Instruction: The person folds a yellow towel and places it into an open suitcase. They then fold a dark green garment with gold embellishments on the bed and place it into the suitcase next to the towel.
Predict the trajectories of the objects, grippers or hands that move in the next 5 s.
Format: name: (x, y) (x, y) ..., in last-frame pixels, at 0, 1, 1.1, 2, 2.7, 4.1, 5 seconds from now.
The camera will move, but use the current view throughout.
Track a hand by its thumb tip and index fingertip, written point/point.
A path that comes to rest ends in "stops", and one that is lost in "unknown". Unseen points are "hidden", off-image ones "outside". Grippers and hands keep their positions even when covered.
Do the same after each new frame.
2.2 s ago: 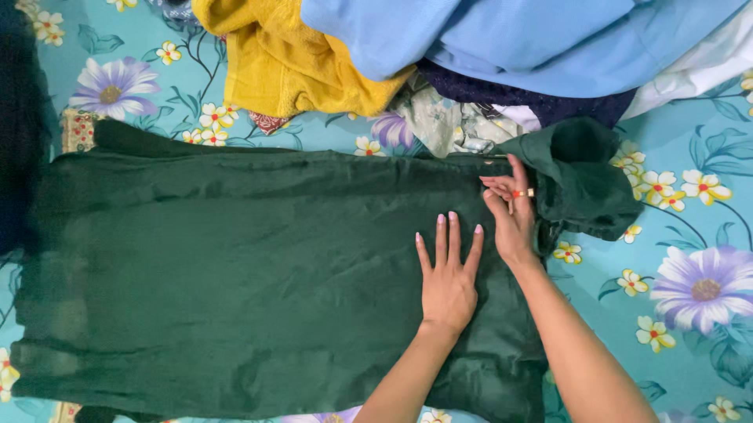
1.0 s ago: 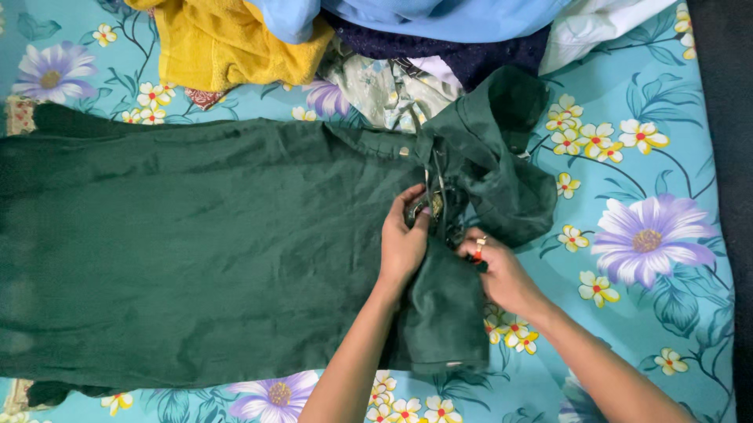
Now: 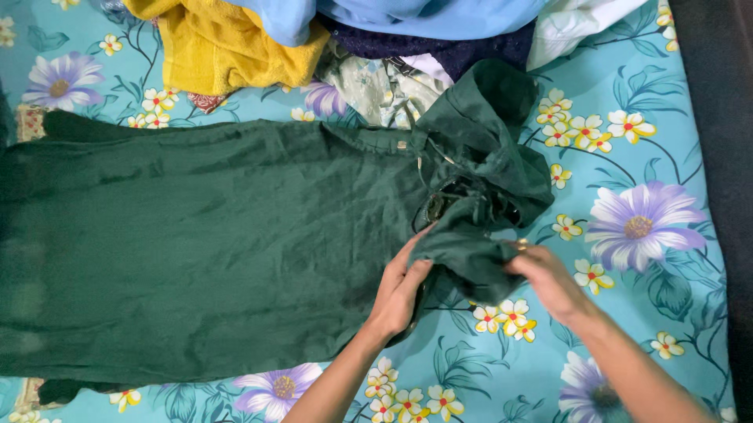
dark green garment with gold embellishments: (268, 249) (274, 251) (274, 250) (264, 252) (248, 253) (198, 257) (198, 265)
left hand: (430, 261)/(442, 237) (463, 344)/(461, 315) (416, 310)/(406, 273) (198, 259)/(156, 222) (138, 210)/(108, 173) (33, 115)/(29, 108) (30, 149)/(27, 138)
right hand: (511, 264)/(494, 261) (455, 285)/(437, 257) (449, 278)/(441, 259) (316, 269)/(313, 222) (295, 247)/(303, 205) (140, 195)/(145, 153) (220, 155)/(209, 135)

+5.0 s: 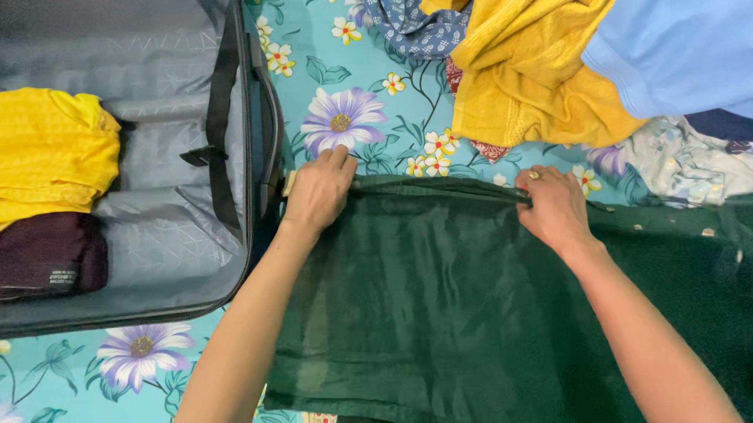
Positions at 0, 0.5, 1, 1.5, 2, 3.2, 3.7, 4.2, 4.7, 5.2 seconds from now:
dark green garment with gold embellishments: (544, 320) (544, 320) (542, 319) (545, 320) (533, 321) (570, 320) (567, 316) (562, 316) (603, 329) (621, 328)
left hand: (343, 179)/(346, 168) (338, 250)/(354, 218) (371, 231)/(355, 228) (365, 229)/(342, 197) (445, 231)/(423, 196) (577, 217)/(563, 186) (572, 230)/(577, 186) (672, 238)/(674, 204) (685, 252)/(709, 224) (723, 252)/(720, 228)
right hand: (522, 205)/(521, 186) (530, 240)/(521, 228) (420, 238)/(417, 222) (418, 251)/(428, 210) (452, 249)/(465, 208) (589, 253)/(606, 208) (684, 244)/(709, 203) (700, 247)/(730, 209) (743, 251)/outside outside

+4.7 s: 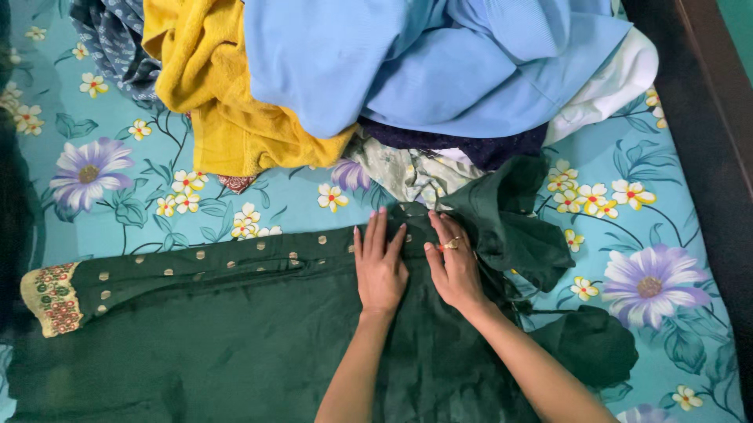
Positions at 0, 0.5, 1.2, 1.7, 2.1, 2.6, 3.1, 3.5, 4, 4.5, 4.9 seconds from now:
dark green garment with gold embellishments: (294, 338) (299, 335) (296, 320) (288, 321) (294, 326) (292, 323) (293, 329) (295, 325) (289, 327) stops
left hand: (395, 251)/(403, 223) (416, 247)/(406, 225) (518, 194)/(511, 173) (526, 201)/(526, 196) (538, 269)/(534, 257) (511, 337)/(519, 327) (508, 258)/(507, 267) (544, 310)/(515, 289) (579, 328)/(558, 277) (531, 292)/(518, 263) (382, 278)/(409, 261)
right hand: (429, 244)/(431, 212) (509, 223)/(492, 210) (560, 230)/(551, 228) (560, 238)/(572, 230) (563, 238)/(565, 217) (572, 231)/(571, 223) (564, 268)/(558, 252) (553, 299)/(541, 287) (571, 228)/(571, 215) (563, 259)/(540, 243) (533, 248)/(541, 236)

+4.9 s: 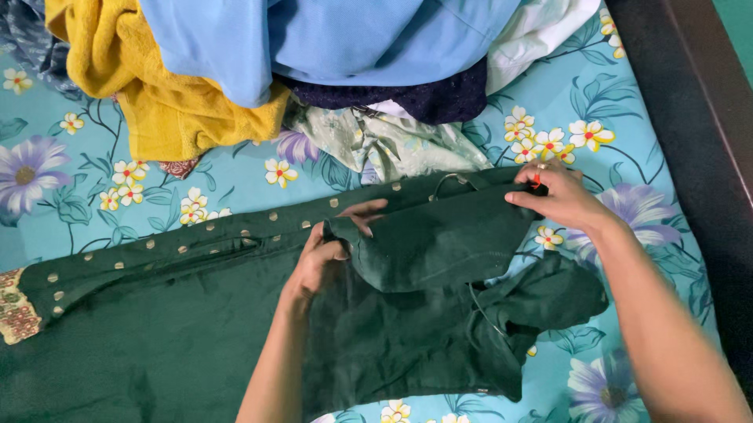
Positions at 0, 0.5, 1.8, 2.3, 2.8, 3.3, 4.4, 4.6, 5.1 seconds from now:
dark green garment with gold embellishments: (251, 320) (260, 321) (256, 336) (266, 335) (280, 335) (255, 336) (216, 348) (211, 346) (175, 357)
left hand: (338, 258)/(365, 237) (371, 256)/(368, 237) (348, 227)/(330, 195) (323, 230)/(300, 199) (313, 239)/(274, 204) (195, 274)/(150, 243) (97, 316)/(61, 284) (88, 325)/(51, 290) (48, 363)/(22, 337)
right hand: (510, 201)/(519, 187) (505, 187)/(524, 176) (430, 215)/(442, 172) (339, 243)/(337, 203) (331, 246)/(332, 210) (214, 282)/(213, 236) (154, 306)/(159, 258) (121, 329)/(119, 281) (72, 387)/(67, 340)

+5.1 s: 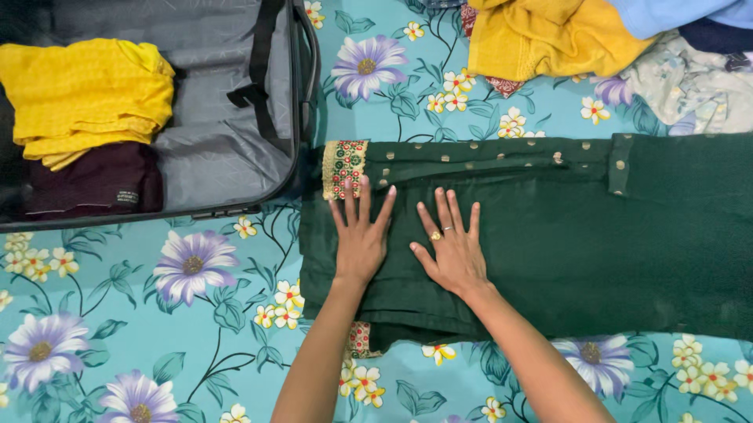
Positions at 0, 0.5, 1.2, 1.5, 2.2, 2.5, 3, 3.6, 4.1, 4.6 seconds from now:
dark green garment with gold embellishments: (562, 239) (562, 235) (557, 239) (561, 227) (553, 212) (550, 212) (556, 216) (558, 218) (572, 218) (573, 220)
left hand: (387, 218)/(394, 186) (390, 342)/(374, 296) (355, 322)/(365, 297) (350, 277)/(353, 271) (345, 249)/(339, 226) (358, 247)/(358, 227) (373, 245)/(357, 213) (444, 254)/(430, 222) (461, 246)/(438, 211) (471, 262)/(495, 218)
right hand: (411, 244)/(420, 202) (412, 314)/(400, 262) (465, 323)/(428, 294) (450, 279)/(450, 267) (426, 232)/(439, 227) (420, 240)/(414, 233) (418, 265)/(412, 229) (460, 256)/(458, 221) (556, 252)/(554, 214) (571, 248)/(573, 210)

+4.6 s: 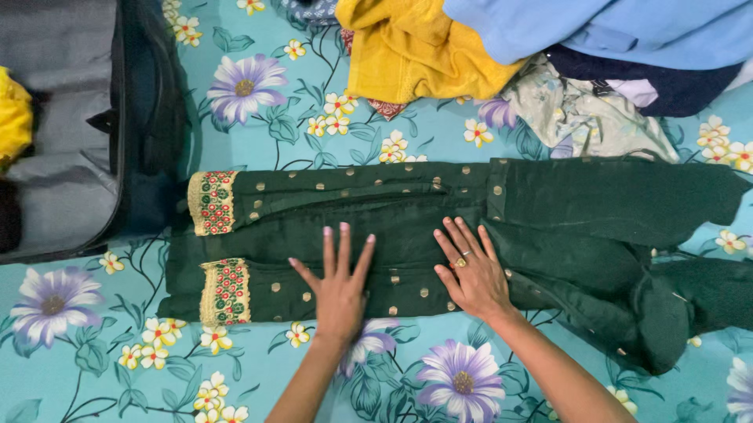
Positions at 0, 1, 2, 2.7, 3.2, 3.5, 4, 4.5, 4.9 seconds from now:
dark green garment with gold embellishments: (441, 239) (436, 244) (433, 248) (440, 241) (453, 236) (450, 233) (481, 232) (469, 229) (437, 229)
left hand: (351, 283)/(370, 238) (463, 267)/(461, 230) (520, 290)/(543, 264) (607, 335)/(666, 297) (704, 323)/(664, 255) (672, 272)/(660, 265) (750, 367)/(718, 277) (726, 297)/(705, 293) (724, 282)/(659, 214)
right hand: (438, 267)/(438, 229) (504, 252)/(505, 221) (532, 252)/(536, 230) (690, 257)/(665, 242) (726, 258)/(735, 225) (690, 292)/(695, 259) outside outside (715, 320)/(707, 298)

